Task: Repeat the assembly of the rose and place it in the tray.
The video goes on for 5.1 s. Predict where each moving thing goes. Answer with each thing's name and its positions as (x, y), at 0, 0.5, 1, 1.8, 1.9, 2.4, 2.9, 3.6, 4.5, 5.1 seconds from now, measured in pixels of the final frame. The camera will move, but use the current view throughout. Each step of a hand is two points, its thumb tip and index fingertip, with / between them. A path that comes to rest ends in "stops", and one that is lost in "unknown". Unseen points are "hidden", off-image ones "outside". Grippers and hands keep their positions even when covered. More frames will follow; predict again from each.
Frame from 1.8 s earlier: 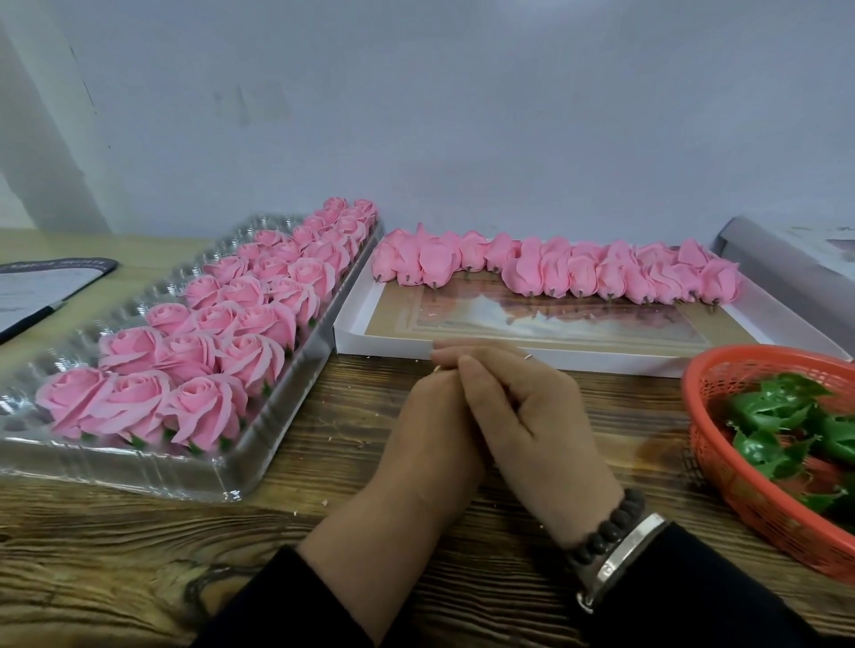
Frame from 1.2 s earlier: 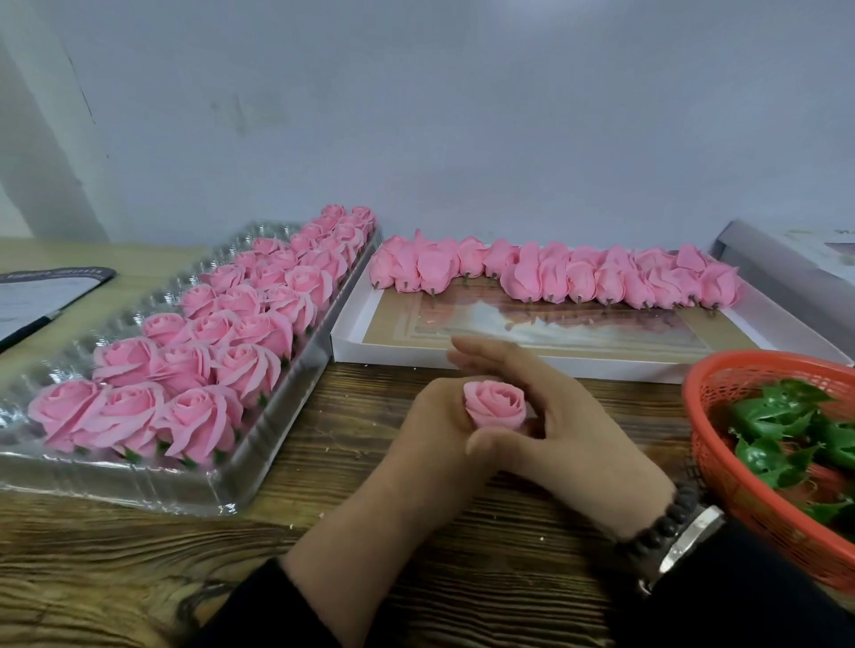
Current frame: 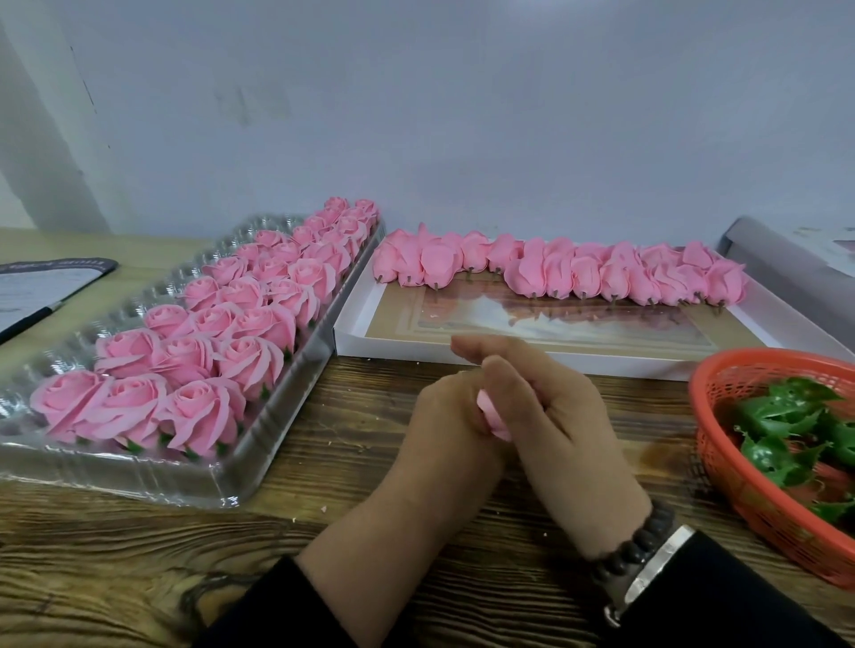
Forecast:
pink artificial rose with green base: (493, 414) (516, 417) (525, 398) (485, 402) (490, 406) (514, 425) (517, 392) (501, 398) (502, 396) (498, 406)
left hand: (526, 400)/(542, 409) (556, 475)/(556, 503) (535, 392)/(568, 399) (518, 414)/(528, 430) (521, 402)/(550, 408) (541, 479)/(542, 507) (530, 397)/(548, 414) (522, 407)/(538, 427) (534, 414)/(540, 428) (538, 433)/(551, 414)
right hand: (482, 371)/(441, 342) (446, 433)/(420, 377) (462, 362)/(432, 355) (474, 392)/(456, 324) (473, 371)/(439, 343) (443, 411)/(415, 389) (467, 366)/(439, 360) (462, 399)/(450, 337) (459, 404)/(459, 329) (465, 404)/(412, 385)

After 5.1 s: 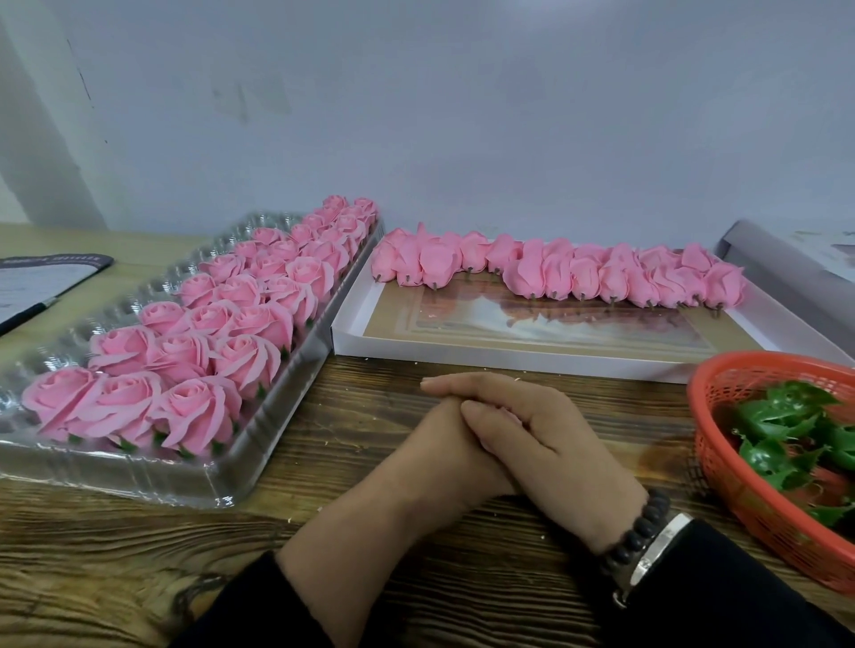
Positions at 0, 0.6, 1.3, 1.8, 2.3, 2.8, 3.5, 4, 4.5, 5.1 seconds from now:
pink artificial rose with green base: (496, 407) (492, 417) (486, 400) (480, 399) (420, 366) (407, 362) (437, 365) stops
left hand: (537, 435)/(550, 415) (513, 396)/(526, 427) (526, 423)/(541, 423) (522, 405)/(531, 395) (489, 360)/(502, 376) (476, 350)/(479, 352) (501, 361)/(514, 343) (504, 364)/(516, 345) (506, 364)/(515, 359) (505, 350)/(517, 346)
right hand: (463, 405)/(411, 386) (480, 366)/(436, 357) (473, 388)/(449, 342) (445, 413)/(442, 366) (507, 356)/(512, 341) (451, 412)/(473, 362) (440, 420)/(458, 365) (437, 421)/(448, 366) (443, 418)/(451, 376) (443, 416)/(459, 382)

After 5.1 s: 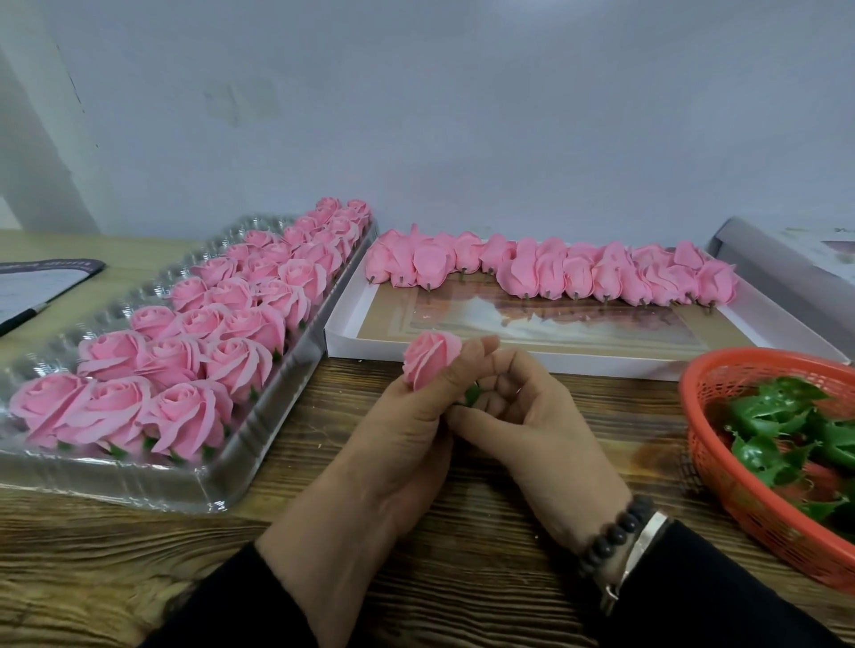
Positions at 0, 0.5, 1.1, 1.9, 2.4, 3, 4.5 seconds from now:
pink artificial rose with green base: (434, 362) (437, 356) (450, 352) (435, 362) (440, 352) (480, 384) (480, 400)
left hand: (495, 349)/(508, 345) (479, 352)/(502, 359) (502, 364)/(509, 337) (455, 335)/(499, 346) (500, 345)/(510, 351) (488, 418)/(508, 355) (511, 405)/(524, 417)
right hand: (435, 417)/(451, 382) (454, 401)/(463, 375) (444, 403)/(461, 374) (436, 408)/(456, 363) (448, 400)/(470, 377) (453, 417)/(448, 339) (469, 366)/(450, 324)

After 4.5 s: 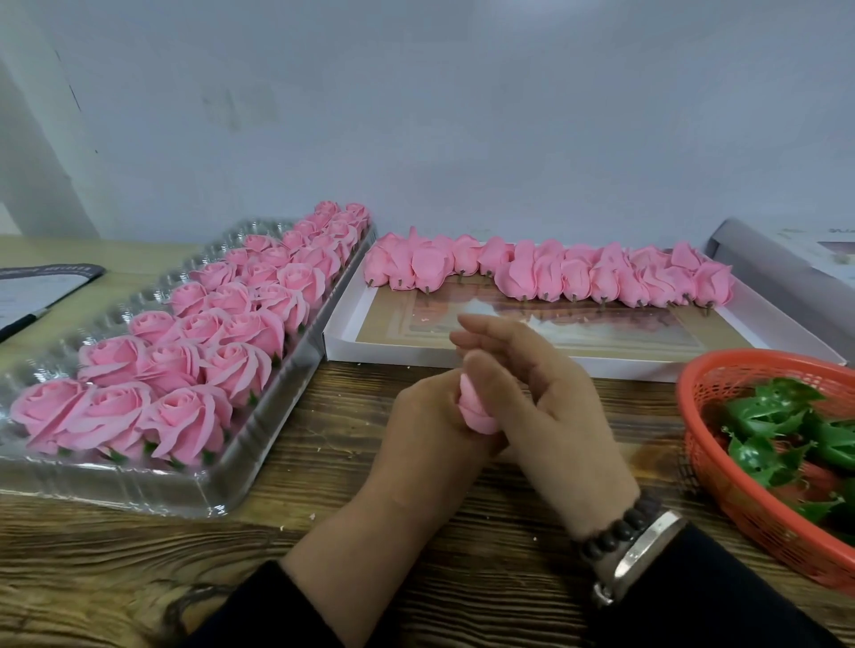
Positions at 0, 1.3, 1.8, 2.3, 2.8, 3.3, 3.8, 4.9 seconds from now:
pink artificial rose with green base: (478, 404) hidden (477, 419) (473, 411) (470, 403) (495, 411) (457, 395) (478, 413)
left hand: (509, 408)/(522, 420) (515, 453)/(516, 477) (510, 401)/(528, 425) (497, 456)/(506, 461) (512, 416)/(511, 438) (524, 428)/(545, 415) (509, 409)/(496, 407) (508, 424)/(521, 430)
right hand: (467, 370)/(448, 328) (435, 402)/(393, 404) (466, 366)/(428, 359) (438, 395)/(396, 392) (512, 345)/(450, 337) (442, 402)/(413, 379) (448, 421)/(458, 328) (424, 415)/(412, 338)

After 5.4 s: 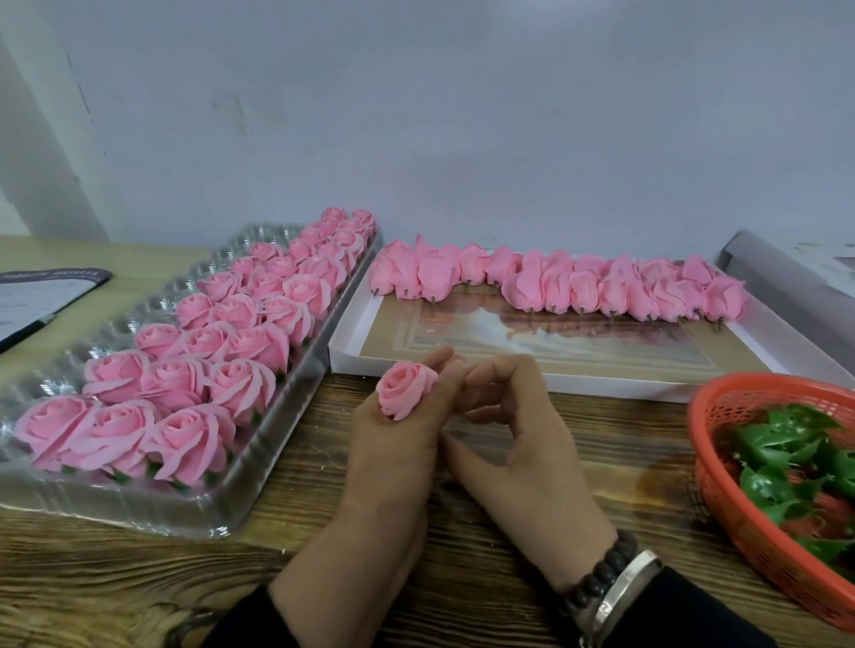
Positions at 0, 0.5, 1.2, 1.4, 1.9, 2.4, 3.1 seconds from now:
pink artificial rose with green base: (406, 390) (433, 384) (428, 386) (434, 386) (460, 418) (484, 416) (446, 363)
left hand: (471, 372)/(460, 346) (489, 382)/(490, 342) (488, 376)/(503, 379) (505, 385)/(503, 392) (475, 447)/(509, 407) (493, 440)/(496, 371) (463, 379)/(474, 348)
right hand: (430, 436)/(458, 389) (435, 434)/(442, 390) (423, 444)/(444, 404) (436, 440)/(424, 404) (443, 443)/(431, 387) (464, 429)/(470, 403) (492, 393)/(481, 372)

